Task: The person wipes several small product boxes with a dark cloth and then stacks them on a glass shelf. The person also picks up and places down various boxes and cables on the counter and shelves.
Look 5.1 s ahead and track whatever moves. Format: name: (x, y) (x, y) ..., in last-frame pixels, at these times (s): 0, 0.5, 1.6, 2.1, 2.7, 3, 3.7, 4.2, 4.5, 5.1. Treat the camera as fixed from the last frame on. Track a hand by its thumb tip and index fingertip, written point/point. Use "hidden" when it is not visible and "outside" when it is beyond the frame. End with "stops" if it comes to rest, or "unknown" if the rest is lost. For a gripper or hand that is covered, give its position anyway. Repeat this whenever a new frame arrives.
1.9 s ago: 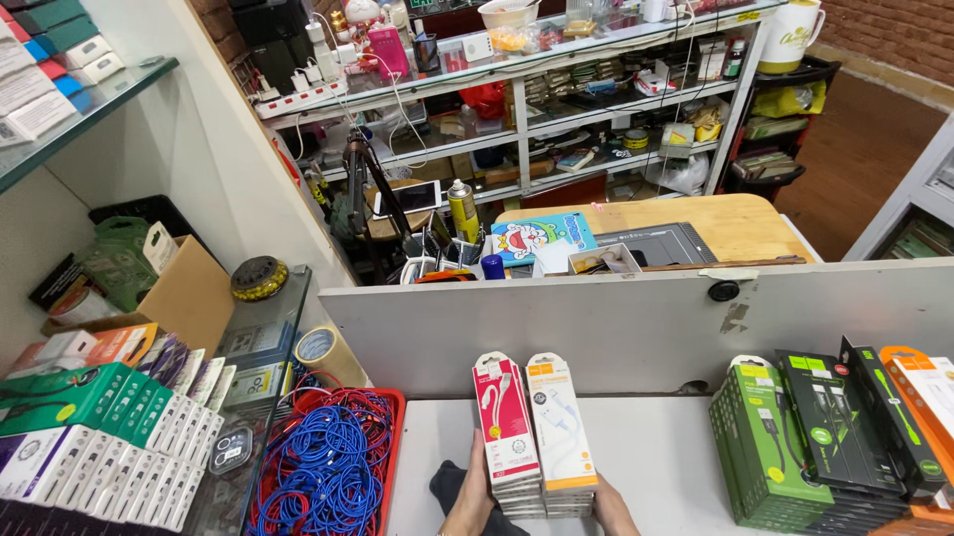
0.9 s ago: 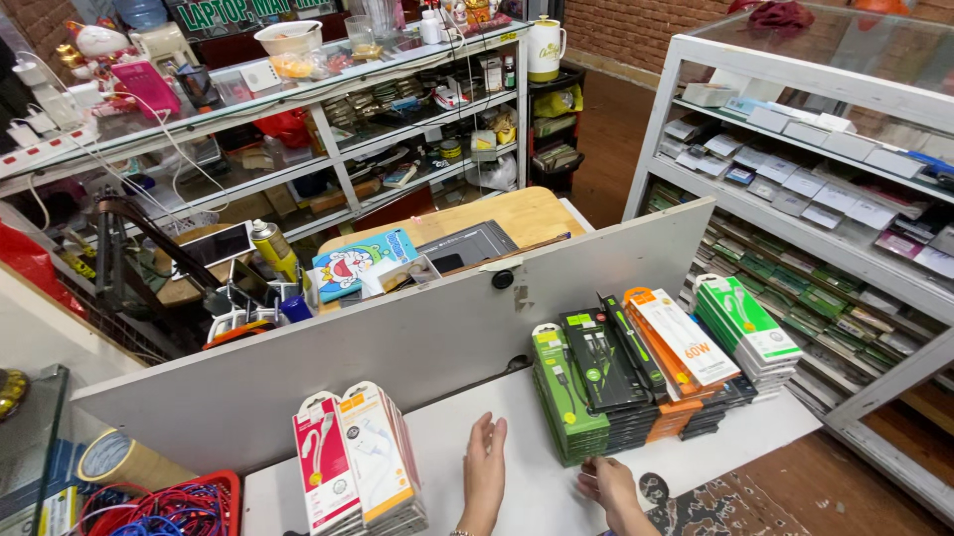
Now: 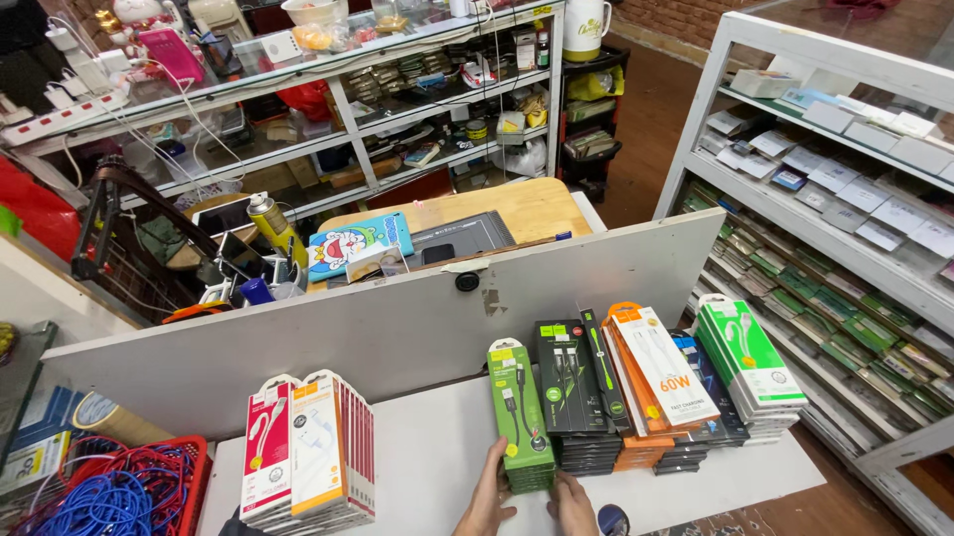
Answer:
stack of olive-green cable boxes: (519, 411) (436, 436) (357, 435) stops
stack of black cable boxes: (574, 395) (574, 395) (574, 395) (566, 399) (566, 407) (570, 412) (537, 416) (430, 439) (422, 435) (409, 433)
single black cable box with green label: (604, 366) (604, 366) (604, 366) (596, 355) (563, 360) (563, 360) (539, 373) (420, 400) (412, 398) (398, 402)
left hand: (500, 439)/(508, 456) (414, 467)/(433, 477) (510, 444)/(512, 440) (556, 417)/(542, 390) (512, 406)/(521, 415) (529, 428)/(542, 447) (498, 434)/(509, 445) (410, 469)/(431, 473) (434, 489)/(450, 498) (520, 452)/(532, 455)
right hand: (556, 470)/(551, 461) (483, 482)/(473, 484) (570, 454)/(559, 469) (612, 413)/(625, 381) (610, 459)/(598, 477) (599, 477)/(598, 468) (557, 469)/(562, 443) (459, 487)/(468, 455) (449, 487)/(454, 460) (629, 453)/(620, 450)

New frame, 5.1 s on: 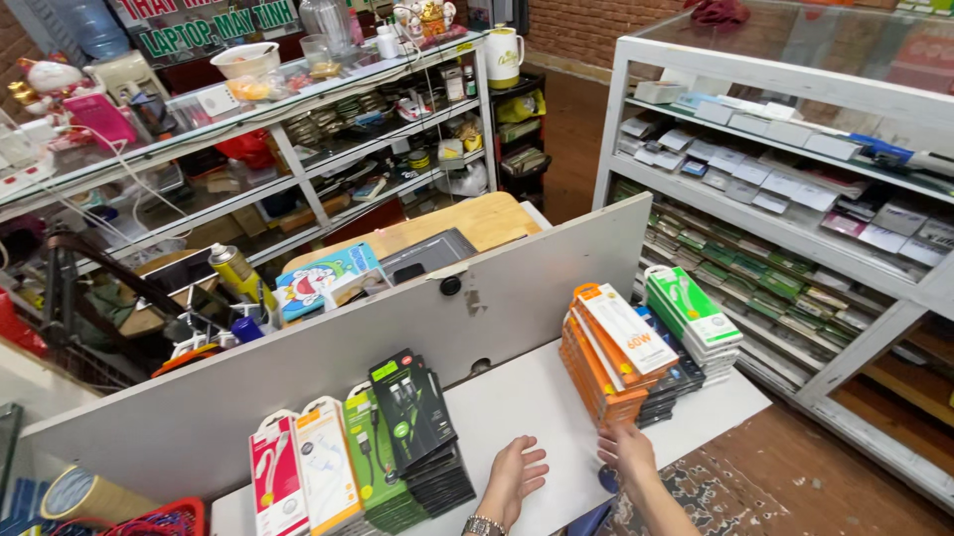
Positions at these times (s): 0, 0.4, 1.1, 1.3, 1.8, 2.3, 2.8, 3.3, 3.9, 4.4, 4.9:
stack of orange-and-white 60W cable boxes: (617, 348) (608, 344) (596, 356) (594, 356) (600, 352) (600, 351) (593, 358) (548, 375) (480, 406) (474, 399) (474, 399)
left hand: (523, 438)/(534, 441) (606, 355)/(578, 348) (567, 384)/(579, 406) (566, 390)/(573, 418) (567, 388)/(577, 413) (568, 388)/(576, 406) (561, 385)/(567, 400) (520, 410)/(531, 418) (455, 452)/(468, 456) (498, 485)/(508, 523) (577, 367)/(581, 374)
right hand: (617, 420)/(609, 421) (643, 364)/(639, 356) (646, 417)/(635, 426) (623, 442)/(614, 431) (596, 439)/(624, 416) (602, 446)/(621, 417) (623, 400)/(608, 407) (560, 405)/(541, 399) (509, 432)/(500, 443) (533, 405)/(529, 407) (608, 372)/(595, 369)

